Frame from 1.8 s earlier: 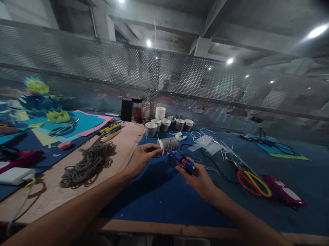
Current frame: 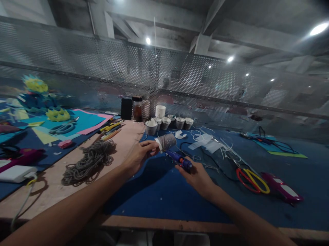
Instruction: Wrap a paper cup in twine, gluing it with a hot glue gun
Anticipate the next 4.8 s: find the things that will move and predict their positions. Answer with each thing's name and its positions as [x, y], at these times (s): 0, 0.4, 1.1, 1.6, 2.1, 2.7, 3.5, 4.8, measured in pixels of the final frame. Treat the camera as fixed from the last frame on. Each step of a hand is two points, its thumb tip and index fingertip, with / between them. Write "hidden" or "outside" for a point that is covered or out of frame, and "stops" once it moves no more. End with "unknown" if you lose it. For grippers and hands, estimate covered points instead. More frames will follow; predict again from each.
twine-wrapped paper cup: [166, 142] [166, 143] [165, 141] [170, 147] [170, 151] [171, 155] [174, 158] [172, 141]
blue hot glue gun: [181, 161] [181, 162] [174, 185] [171, 191] stops
left hand: [159, 145]/[159, 146] [159, 144]/[159, 145] [157, 143]/[156, 143] [162, 149]/[161, 150] [165, 153]/[164, 154] [166, 157]/[166, 157] [166, 157]/[165, 158] [174, 144]/[175, 141]
right hand: [177, 166]/[182, 169] [177, 167]/[183, 170] [184, 192]/[174, 176] [182, 152]/[175, 146] [174, 148]/[173, 148] [168, 147]/[166, 144] [172, 143]/[171, 141] [175, 150]/[178, 140]

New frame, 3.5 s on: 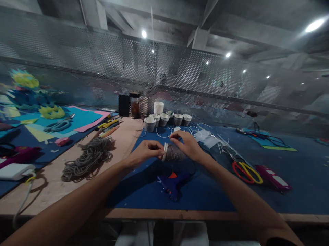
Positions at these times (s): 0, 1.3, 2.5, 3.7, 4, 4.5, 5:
twine-wrapped paper cup: [173, 153] [171, 137] [177, 138] [156, 134] [153, 131] [148, 128] [148, 128]
blue hot glue gun: [171, 184] [171, 184] [171, 184] [198, 140] [189, 144] [168, 180] [170, 180]
left hand: [166, 153]/[165, 153] [173, 139]/[174, 136] [180, 144]/[182, 137] [154, 136]/[160, 131] [150, 131]/[159, 127] [144, 126]/[157, 123] [141, 125]/[157, 125]
right hand: [172, 139]/[171, 137] [175, 145]/[178, 135] [188, 138]/[189, 134] [185, 148]/[183, 143] [186, 151]/[185, 143] [181, 180]/[169, 171] [174, 145]/[171, 144]

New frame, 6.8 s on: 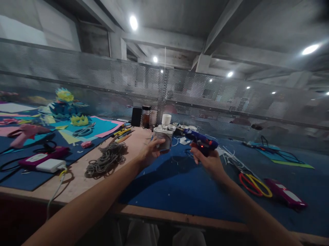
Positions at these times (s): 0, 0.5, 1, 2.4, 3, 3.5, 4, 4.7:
twine-wrapped paper cup: [163, 140] [160, 135] [146, 127] [168, 145] [166, 141] stops
blue hot glue gun: [202, 141] [215, 142] [315, 170] [192, 145] [188, 149] [188, 152] [188, 151] [189, 149]
left hand: [164, 141]/[167, 137] [158, 134]/[167, 134] [148, 126]/[153, 127] [171, 147]/[173, 144] [169, 145]/[171, 139] [172, 147]/[171, 139] unknown
right hand: [191, 149]/[189, 147] [206, 147]/[203, 144] [291, 167]/[291, 165] [184, 150]/[182, 152] [184, 155]/[184, 155] [185, 156]/[184, 154] [185, 156]/[186, 155] [187, 154]/[188, 155]

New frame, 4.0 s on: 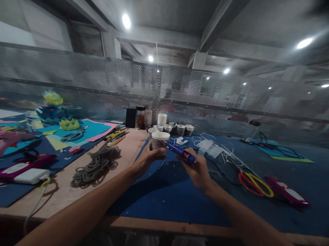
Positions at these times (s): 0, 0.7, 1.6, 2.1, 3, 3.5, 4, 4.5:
twine-wrapped paper cup: [160, 143] [159, 143] [158, 143] [158, 143] [151, 137] [162, 144] [164, 147] [165, 150]
blue hot glue gun: [182, 153] [184, 151] [185, 149] [180, 163] [169, 190] [172, 193] stops

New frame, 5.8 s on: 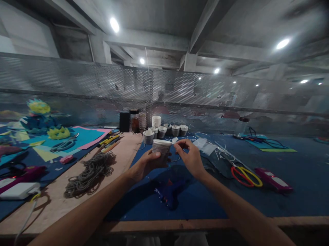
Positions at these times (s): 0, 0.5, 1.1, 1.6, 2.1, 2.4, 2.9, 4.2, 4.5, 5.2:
twine-wrapped paper cup: [161, 152] [161, 152] [161, 156] [161, 157] [161, 155] [156, 149] [152, 145] [159, 150] stops
blue hot glue gun: [169, 193] [169, 193] [169, 193] [169, 193] [169, 193] [169, 193] [166, 193] [181, 159] stops
left hand: [161, 154]/[168, 149] [159, 153]/[169, 149] [164, 156]/[171, 150] [163, 158]/[170, 150] [161, 156]/[168, 149] [154, 149]/[162, 145] [148, 144]/[155, 140] [154, 151]/[160, 149] unknown
right hand: [176, 144]/[176, 146] [175, 147]/[174, 149] [173, 147]/[174, 149] [173, 147]/[174, 150] [172, 148]/[173, 150] [171, 156]/[170, 152] [180, 194]/[166, 183] [178, 165]/[182, 168] [177, 165]/[181, 167] [177, 166]/[179, 166]

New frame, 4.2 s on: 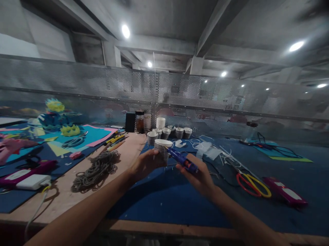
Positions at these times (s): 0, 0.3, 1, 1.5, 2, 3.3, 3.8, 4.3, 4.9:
twine-wrapped paper cup: [162, 151] [162, 151] [162, 151] [162, 151] [161, 152] [159, 151] [155, 144] [161, 151] [164, 153]
blue hot glue gun: [184, 161] [184, 162] [183, 163] [184, 163] [186, 162] [188, 160] [167, 188] [167, 193] [167, 193]
right hand: [180, 168]/[184, 171] [180, 167]/[184, 170] [180, 168]/[182, 169] [181, 168]/[184, 170] [182, 167]/[186, 170] [184, 165]/[189, 169] [176, 193]/[168, 181] [169, 167]/[171, 162] [175, 154]/[176, 154]

